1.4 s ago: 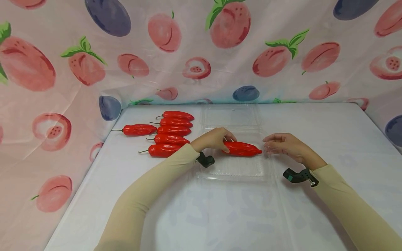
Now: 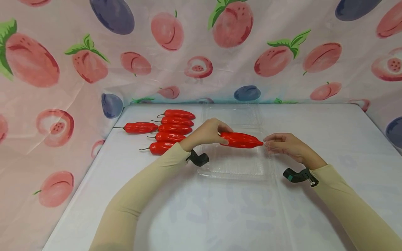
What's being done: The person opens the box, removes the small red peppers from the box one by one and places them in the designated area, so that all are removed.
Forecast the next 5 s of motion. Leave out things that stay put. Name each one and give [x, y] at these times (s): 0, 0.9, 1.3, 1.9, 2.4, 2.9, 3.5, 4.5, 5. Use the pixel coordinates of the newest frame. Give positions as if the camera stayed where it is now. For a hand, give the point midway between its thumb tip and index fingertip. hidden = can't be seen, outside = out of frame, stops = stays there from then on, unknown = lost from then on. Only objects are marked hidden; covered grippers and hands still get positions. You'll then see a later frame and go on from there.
red pepper: [241, 140] [225, 130] [214, 129] [201, 130] [187, 129] [176, 128] [162, 129] [139, 133] [135, 136]
left hand: [232, 138] [215, 129] [205, 128] [192, 129] [179, 128] [168, 128] [155, 129] [133, 133] [128, 136]

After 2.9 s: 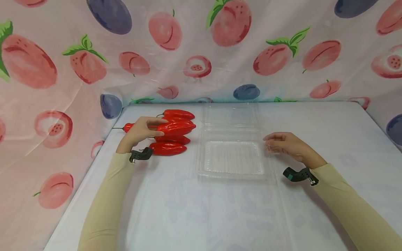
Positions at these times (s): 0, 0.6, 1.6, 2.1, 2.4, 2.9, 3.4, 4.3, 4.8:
red pepper: [175, 128] [161, 129] [139, 133] [134, 137] [133, 138] [133, 142] stops
left hand: [167, 128] [154, 129] [132, 133] [127, 136] [126, 138] [127, 140] stops

